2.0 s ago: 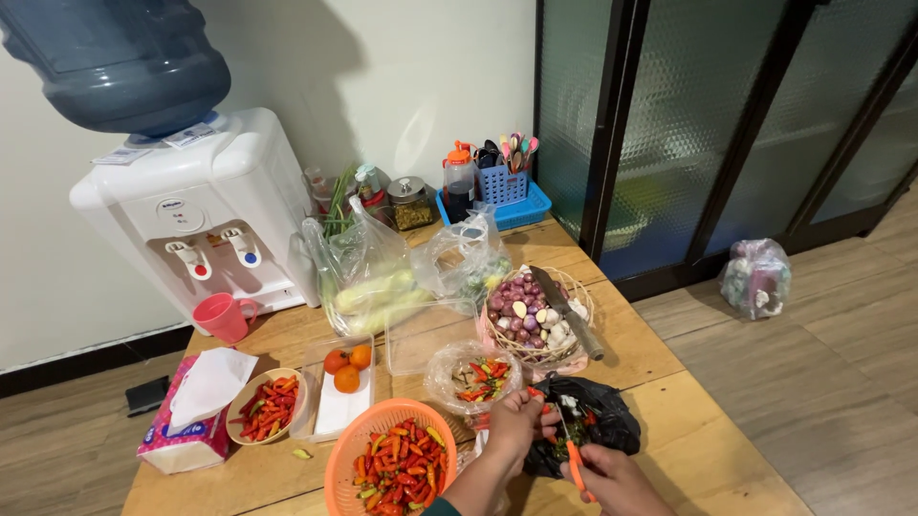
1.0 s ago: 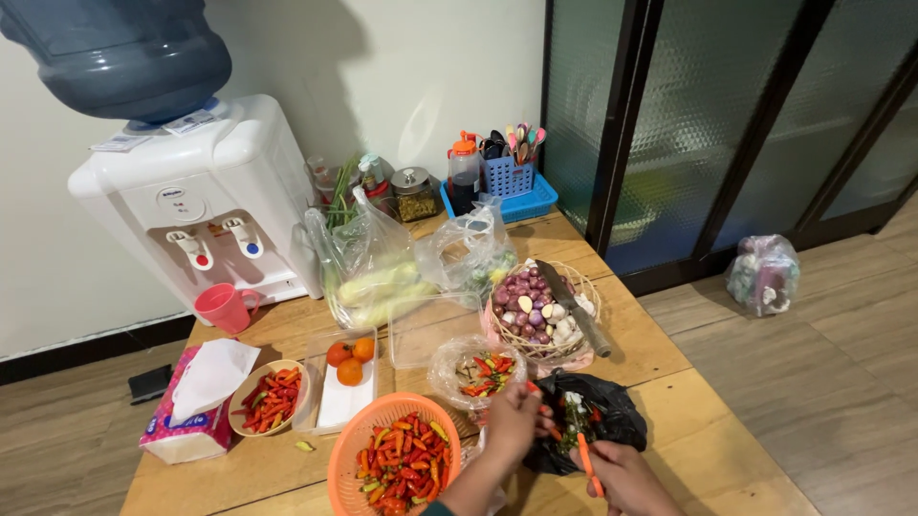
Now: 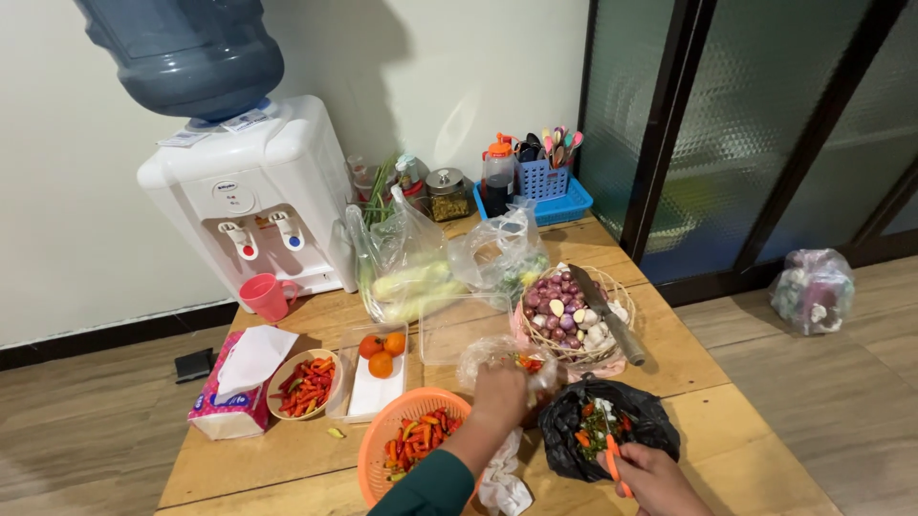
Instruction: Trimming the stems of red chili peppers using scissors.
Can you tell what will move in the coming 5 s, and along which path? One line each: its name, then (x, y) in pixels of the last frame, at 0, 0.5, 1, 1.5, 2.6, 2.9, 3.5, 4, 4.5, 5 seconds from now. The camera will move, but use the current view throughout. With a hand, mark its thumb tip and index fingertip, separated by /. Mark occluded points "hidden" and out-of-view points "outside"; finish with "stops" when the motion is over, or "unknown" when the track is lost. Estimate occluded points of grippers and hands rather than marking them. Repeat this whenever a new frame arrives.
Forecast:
orange-handled scissors: (611, 441) (611, 442) (609, 442) (607, 447) (592, 442) (597, 445) (590, 457) (598, 449) (615, 449) (610, 456)
few orange-red chili peppers: hidden hidden hidden hidden (567, 398) (555, 406) (566, 423) (578, 432) hidden hidden
small red chili pepper: hidden hidden hidden hidden hidden hidden hidden hidden (543, 466) (535, 440)
left hand: (518, 390)/(514, 380) (525, 428)/(512, 426) (492, 378)/(487, 373) (514, 388)/(512, 384) (559, 380)/(561, 387) (541, 391)/(553, 385) (572, 427)/(567, 422) (576, 427)/(575, 423) (504, 417)/(495, 415) (547, 440)/(542, 436)
right hand: (604, 458)/(608, 469) (605, 456)/(607, 468) (604, 458)/(604, 466) (599, 467)/(604, 475) (591, 474)/(591, 471) (592, 471)/(590, 464) (591, 484)/(589, 482) (594, 476)/(601, 484) (610, 464)/(615, 478) (607, 473)/(605, 480)

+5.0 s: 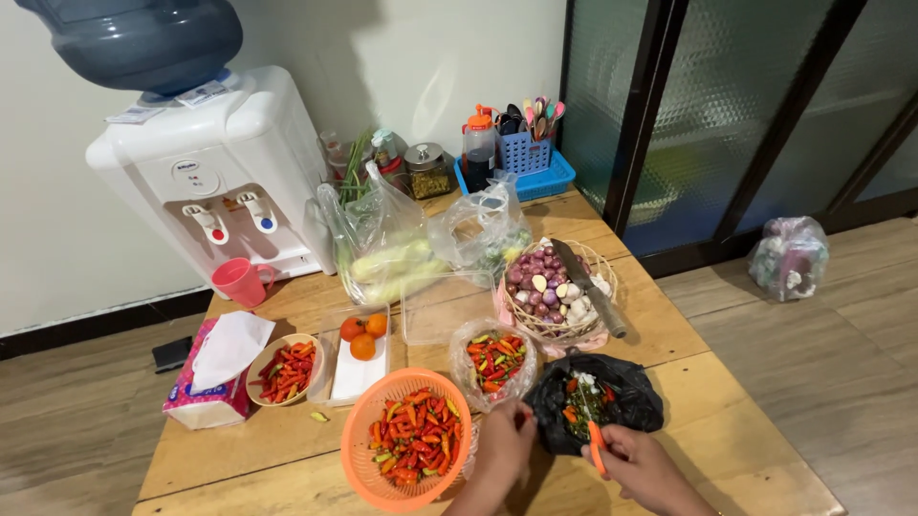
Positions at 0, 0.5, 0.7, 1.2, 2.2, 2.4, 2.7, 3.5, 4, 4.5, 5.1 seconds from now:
orange-handled scissors: (594, 431) (577, 438) (575, 436) (582, 422) (594, 420) (592, 419) (581, 424) (584, 422) (588, 422) (590, 422) (575, 424)
small red chili pepper: (519, 420) (509, 392) (505, 390) (557, 398) hidden hidden hidden hidden hidden hidden hidden
red chili pepper: hidden hidden hidden hidden hidden hidden (504, 356) (563, 397) hidden hidden hidden
left hand: (532, 419)/(527, 416) (516, 385)/(509, 386) (521, 379)/(519, 379) (561, 390)/(559, 391) (483, 356)/(477, 353) (485, 356)/(481, 352) (505, 365)/(503, 357) (556, 402)/(565, 391) (453, 370)/(441, 368) (498, 352)/(501, 348) (515, 340)/(516, 342)
right hand: (591, 449)/(589, 455) (575, 463)/(588, 470) (569, 466)/(580, 468) (582, 451)/(577, 448) (587, 436)/(591, 449) (585, 437)/(590, 444) (581, 447)/(576, 439) (584, 446)/(583, 450) (581, 438)/(588, 453) (589, 444)/(588, 447) (573, 451)/(577, 451)

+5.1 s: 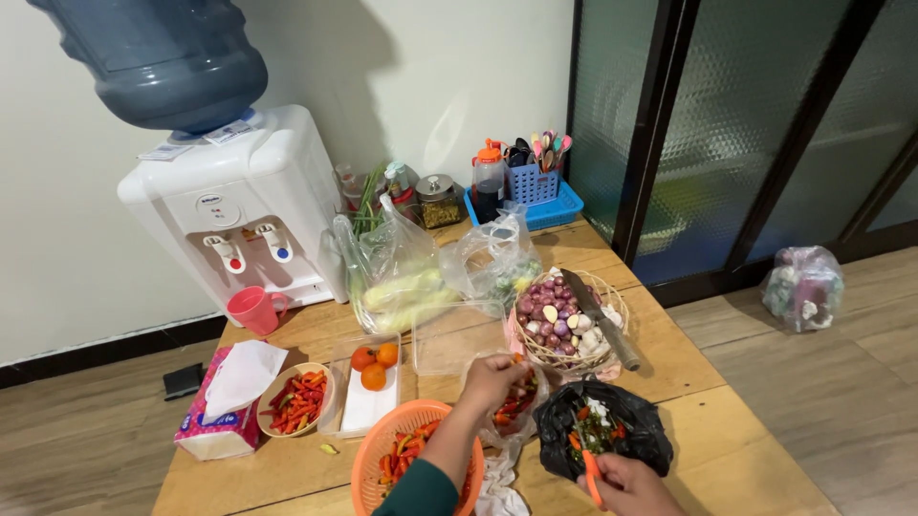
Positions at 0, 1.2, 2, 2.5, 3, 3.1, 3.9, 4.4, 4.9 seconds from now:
orange-handled scissors: (588, 456) (598, 446) (601, 451) (609, 445) (609, 448) (605, 446) (589, 455) (598, 461) (605, 463)
few orange-red chili peppers: (518, 360) (571, 398) (571, 414) hidden hidden hidden hidden hidden hidden
red chili pepper: hidden hidden hidden hidden hidden hidden (562, 412) (577, 419) (582, 430)
left hand: (526, 368)/(528, 370) (575, 392)/(583, 392) (574, 404)/(575, 418) (445, 428)/(435, 417) (499, 383)/(504, 376) (500, 381)/(506, 379) (569, 421)/(563, 425) (584, 428)/(572, 443) (585, 440)/(578, 435)
right hand: (586, 485)/(590, 485) (590, 470)/(591, 473) (591, 469)/(591, 475) (604, 462)/(604, 467) (602, 467)/(606, 475) (598, 464)/(598, 470) (585, 487)/(584, 478) (596, 489)/(600, 490) (604, 487)/(604, 486)

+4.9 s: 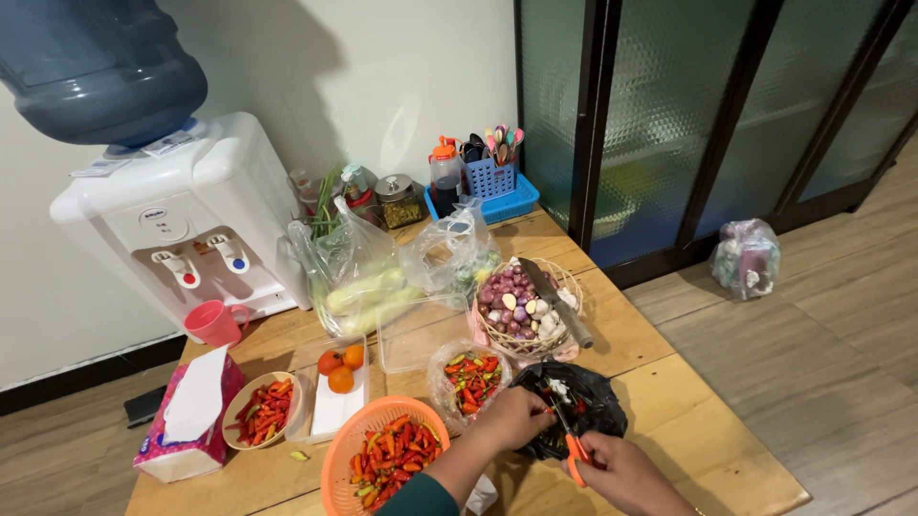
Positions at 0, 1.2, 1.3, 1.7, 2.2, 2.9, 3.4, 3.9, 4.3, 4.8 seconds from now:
orange-handled scissors: (571, 440) (577, 436) (578, 435) (571, 438) (566, 436) (566, 433) (569, 428) (589, 410) (593, 408) (597, 407)
few orange chili peppers: hidden hidden hidden hidden (485, 369) (521, 391) (525, 394) (538, 408) (533, 402) (531, 406)
left hand: (551, 420)/(545, 417) (462, 394)/(467, 391) (480, 411)/(474, 400) (470, 404)/(470, 402) (493, 384)/(491, 384) (519, 391)/(519, 374) (525, 399)/(525, 385) (543, 416)/(542, 397) (534, 404)/(539, 401) (535, 410)/(536, 392)
right hand: (571, 463)/(571, 462) (574, 455)/(586, 468) (576, 457)/(581, 465) (572, 460)/(571, 464) (570, 462)/(565, 458) (562, 462)/(561, 450) (563, 458)/(566, 450) (580, 436)/(582, 426) (584, 432)/(587, 424) (586, 432)/(589, 429)

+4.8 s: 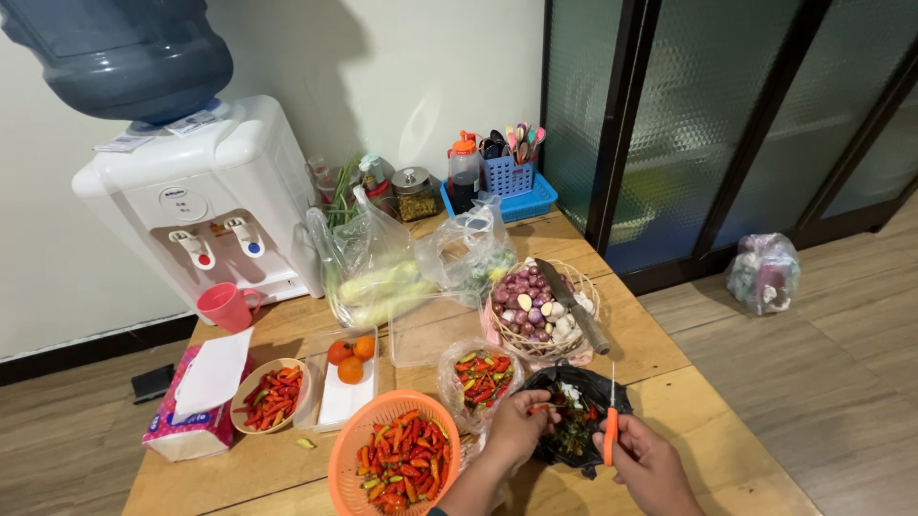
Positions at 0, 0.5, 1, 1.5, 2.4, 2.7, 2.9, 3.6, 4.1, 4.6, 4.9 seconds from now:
orange-handled scissors: (612, 414) (578, 443) (589, 443) (631, 433) (605, 441) (601, 439) (600, 438) (580, 435) (582, 434) (582, 438) (595, 428)
left hand: (548, 413)/(549, 395) (549, 401)/(554, 402) (555, 408)/(560, 413) (428, 404)/(420, 399) (466, 379)/(468, 372) (478, 378)/(476, 374) (473, 370)/(471, 368) (548, 407)/(544, 403) (557, 418)/(555, 409) (550, 421)/(549, 415) (441, 415)/(437, 414)
right hand: (601, 438)/(603, 436) (575, 472)/(577, 470) (583, 464)/(586, 471) (624, 430)/(630, 454) (601, 455)/(605, 473) (602, 453)/(602, 466) (600, 457)/(602, 467) (576, 461)/(580, 463) (579, 459)/(582, 465) (583, 460)/(585, 470) (590, 443)/(593, 448)

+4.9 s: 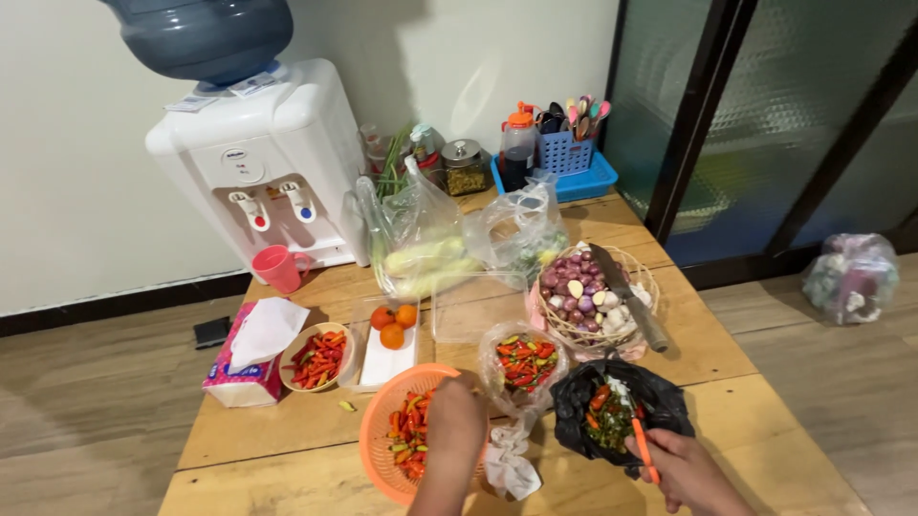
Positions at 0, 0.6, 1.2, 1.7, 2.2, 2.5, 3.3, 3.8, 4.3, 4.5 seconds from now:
orange-handled scissors: (638, 427) (641, 422) (621, 430) (624, 433) (631, 433) (633, 431) (633, 429) (630, 431) (619, 434) (620, 433)
small chili pepper: hidden hidden (522, 344) (603, 402) hidden hidden hidden hidden hidden hidden
left hand: (480, 395)/(475, 393) (533, 383)/(524, 374) (538, 370)/(530, 357) (609, 406)/(606, 401) (538, 380)/(534, 376) (485, 376)/(475, 372) (523, 353)/(517, 356) (534, 361)/(524, 362) (588, 391)/(592, 390) (596, 397)/(599, 402)
right hand: (631, 441)/(634, 447) (636, 440)/(638, 447) (621, 455)/(621, 453) (618, 461)/(623, 464) (624, 446)/(625, 462) (626, 443)/(631, 462) (626, 448)/(629, 461) (628, 451)/(626, 458) (617, 459)/(622, 462) (616, 461)/(623, 461)

